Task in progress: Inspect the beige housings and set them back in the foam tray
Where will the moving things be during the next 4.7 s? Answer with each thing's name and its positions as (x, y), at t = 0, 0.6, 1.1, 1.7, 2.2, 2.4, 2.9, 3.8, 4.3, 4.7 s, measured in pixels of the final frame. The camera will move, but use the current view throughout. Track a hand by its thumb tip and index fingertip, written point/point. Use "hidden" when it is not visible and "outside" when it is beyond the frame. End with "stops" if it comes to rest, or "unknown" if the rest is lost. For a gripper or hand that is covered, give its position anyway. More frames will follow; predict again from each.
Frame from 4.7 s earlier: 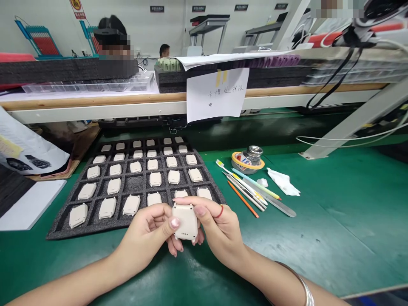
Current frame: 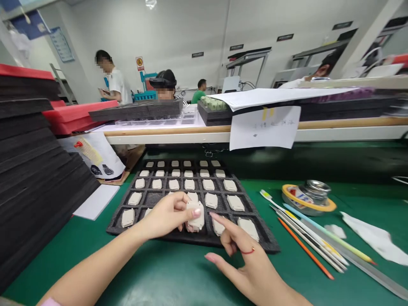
beige watch housing: (195, 216) (225, 239) (225, 238) (226, 250) (226, 243) (227, 245) (225, 247) (221, 242) (225, 245) (224, 242)
left hand: (202, 207)/(189, 210) (219, 217)/(214, 233) (218, 220)/(212, 236) (240, 272)/(233, 250) (234, 268)/(237, 233) (231, 271)/(227, 228) (230, 267)/(225, 232) (231, 265)/(226, 234) (235, 264)/(235, 239) (232, 256)/(235, 236)
right hand: (211, 247)/(210, 215) (217, 254)/(218, 222) (216, 256)/(221, 215) (210, 270)/(217, 231) (223, 252)/(220, 225) (222, 256)/(219, 224) (217, 265)/(216, 225) (219, 252)/(213, 224) (215, 255)/(218, 219) (215, 255)/(220, 218)

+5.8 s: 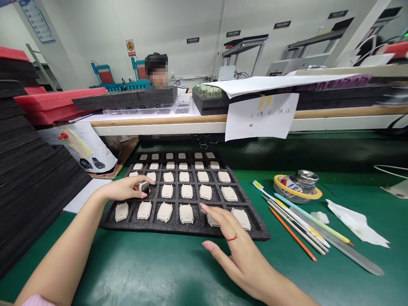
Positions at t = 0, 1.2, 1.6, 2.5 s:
left hand: (149, 193)/(152, 184) (144, 174)/(141, 177) (156, 176)/(153, 166) (161, 186)/(156, 172)
right hand: (208, 238)/(202, 207) (209, 241)/(201, 215) (208, 234)/(202, 207) (229, 192)/(228, 180)

